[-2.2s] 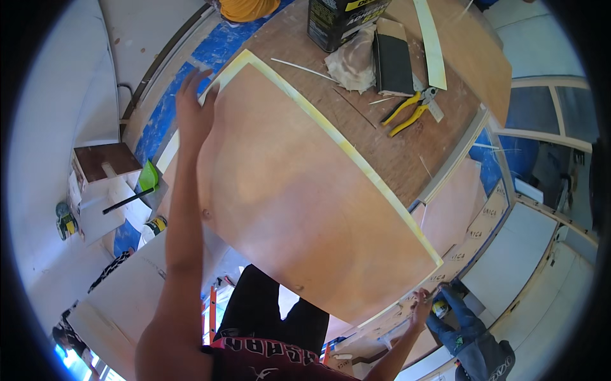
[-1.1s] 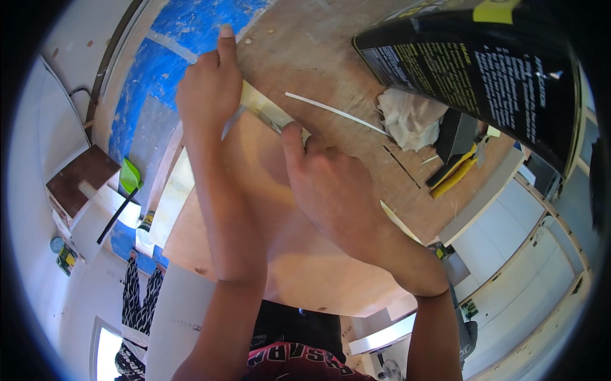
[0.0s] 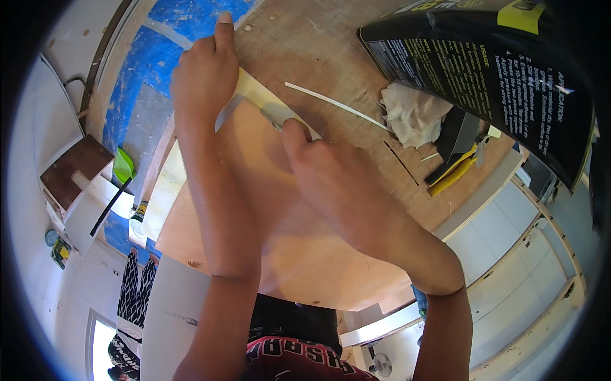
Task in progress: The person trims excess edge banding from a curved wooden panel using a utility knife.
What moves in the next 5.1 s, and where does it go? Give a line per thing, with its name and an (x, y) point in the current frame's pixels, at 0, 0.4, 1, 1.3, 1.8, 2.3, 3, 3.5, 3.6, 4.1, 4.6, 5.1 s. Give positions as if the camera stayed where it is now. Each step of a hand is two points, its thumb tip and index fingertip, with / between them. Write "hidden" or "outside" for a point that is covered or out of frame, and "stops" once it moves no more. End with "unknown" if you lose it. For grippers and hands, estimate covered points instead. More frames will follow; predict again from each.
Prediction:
metal utility knife: (284, 131) (322, 161) (289, 127) (283, 125) (307, 147) (319, 150) (322, 161) (309, 138) (302, 135) (290, 128) (312, 152) (324, 164)
left hand: (228, 25)/(228, 26) (216, 21)/(209, 20) (225, 20)/(219, 26) (223, 27)/(216, 22) (218, 31)/(217, 17) (220, 31)/(219, 21) (214, 37)/(214, 18) (224, 23)/(217, 35) (227, 24)/(223, 28) (227, 32)/(228, 24) (222, 34)/(225, 22) (215, 33)/(215, 20)
right hand: (312, 163)/(314, 152) (347, 193)/(351, 183) (313, 160)/(315, 142) (312, 163)/(312, 145) (340, 184)/(338, 167) (343, 182)/(341, 167) (345, 190)/(346, 177) (331, 170)/(330, 155) (326, 166)/(324, 148) (315, 160)/(315, 143) (337, 180)/(334, 163) (351, 190)/(346, 176)

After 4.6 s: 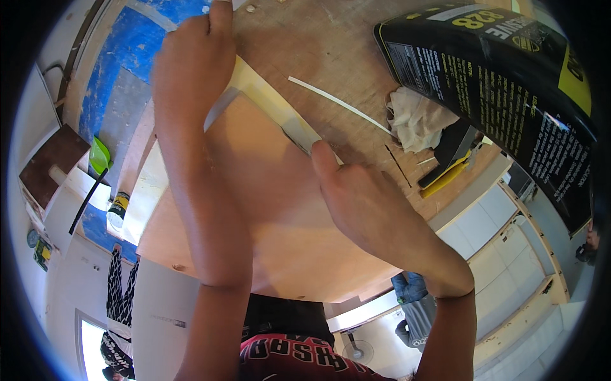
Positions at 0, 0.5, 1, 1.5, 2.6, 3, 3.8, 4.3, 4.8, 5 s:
plywood panel with pale edge banding: (267, 211) (266, 211) (266, 210) (264, 210) (263, 210) (268, 213) (307, 256) (254, 220) stops
metal utility knife: (307, 152) (319, 165) (337, 183) (344, 185) (344, 188) (390, 229) (399, 266) (379, 245) (297, 168) (294, 166)
left hand: (212, 14)/(216, 2) (204, 13)/outside (197, 11)/outside (207, 5)/outside (185, 8)/outside outside (267, 171)/(247, 135) (174, 8)/outside (196, 16)/outside (193, 18)/outside
right hand: (334, 184)/(331, 166) (347, 193)/(343, 179) (359, 205)/(359, 194) (362, 204)/(363, 194) (366, 216)/(364, 205) (390, 241)/(393, 230) (386, 263)/(404, 253) (376, 253)/(380, 241) (321, 197)/(319, 177) (322, 199)/(319, 181)

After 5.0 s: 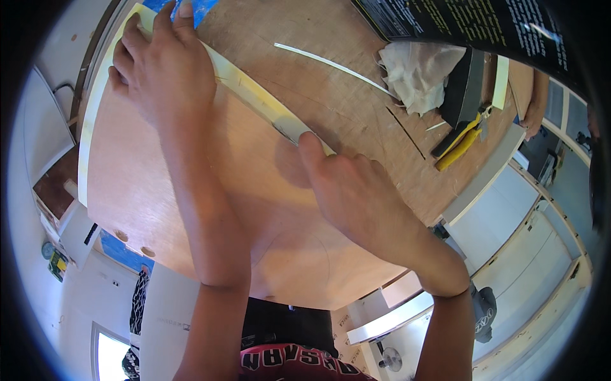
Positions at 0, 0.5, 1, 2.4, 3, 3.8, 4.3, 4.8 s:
plywood panel with pale edge banding: (256, 202) (264, 206) (261, 208) (273, 217) (295, 233) (302, 229) stops
metal utility knife: (295, 142) (354, 189) (326, 172) (384, 241) (356, 194) (362, 203) (358, 199) (357, 202)
left hand: (188, 10)/(169, 0) (184, 11)/(160, 1) (181, 9)/outside outside (277, 72)/(209, 60) (281, 70)/(217, 54) stops
right hand: (328, 175)/(322, 155) (370, 212)/(369, 197) (352, 202)/(347, 185) (380, 249)/(387, 235) (365, 214)/(372, 203) (375, 222)/(375, 211) (371, 217)/(373, 207) (375, 222)/(375, 211)

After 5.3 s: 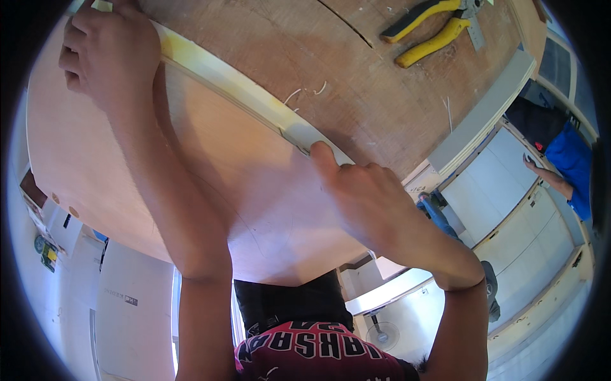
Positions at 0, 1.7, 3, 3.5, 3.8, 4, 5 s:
plywood panel with pale edge banding: (205, 176) (200, 171) hidden hidden (191, 164) (204, 174) (239, 192)
metal utility knife: (306, 152) (325, 161) (324, 169) (374, 232) (335, 219) (345, 208) (368, 200)
right hand: (339, 185)/(332, 165) (350, 192)/(347, 174) (350, 201)/(347, 187) (369, 244)/(376, 231) (347, 231)/(347, 216) (350, 225)/(355, 209) (380, 218)/(381, 209)

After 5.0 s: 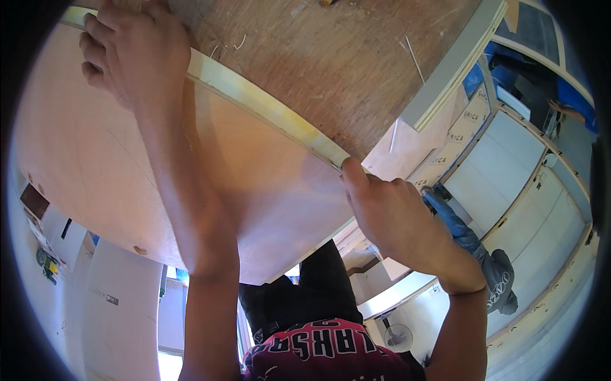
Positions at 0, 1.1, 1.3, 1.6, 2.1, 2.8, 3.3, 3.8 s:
plywood panel with pale edge banding: (191, 170) (196, 176) (195, 177) (196, 178) (155, 149) (169, 159) (174, 168) (177, 174)
metal utility knife: (339, 170) (326, 160) (331, 165) (348, 240) (292, 208) (304, 152) (333, 176) (395, 215)
left hand: outside outside outside/(92, 3) unknown
right hand: (357, 192)/(357, 179) (354, 191)/(352, 176) (361, 197)/(357, 181) (364, 240)/(362, 223) (312, 222)/(309, 196) (333, 183)/(333, 168) (350, 204)/(353, 185) (394, 233)/(398, 222)

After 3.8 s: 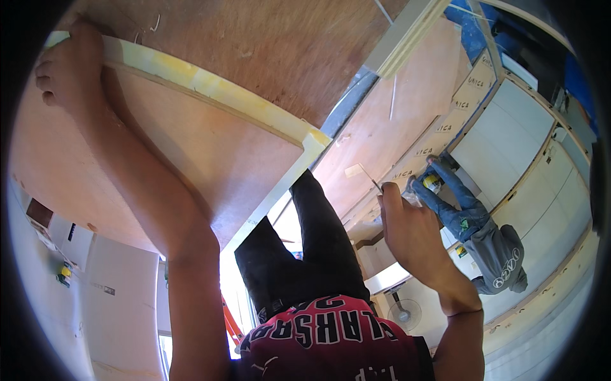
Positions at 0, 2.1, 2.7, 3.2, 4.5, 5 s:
plywood panel with pale edge banding: (148, 164) (140, 163) (117, 151) (118, 148) (130, 107) (128, 113)
metal utility knife: (378, 188) (363, 186) (340, 136) (351, 145) (325, 122) (310, 65)
right hand: (378, 209)/(382, 196) (364, 199)/(371, 186) (300, 137)/(314, 134) (321, 146)/(337, 134) (296, 128)/(337, 115) (292, 108)/(307, 91)

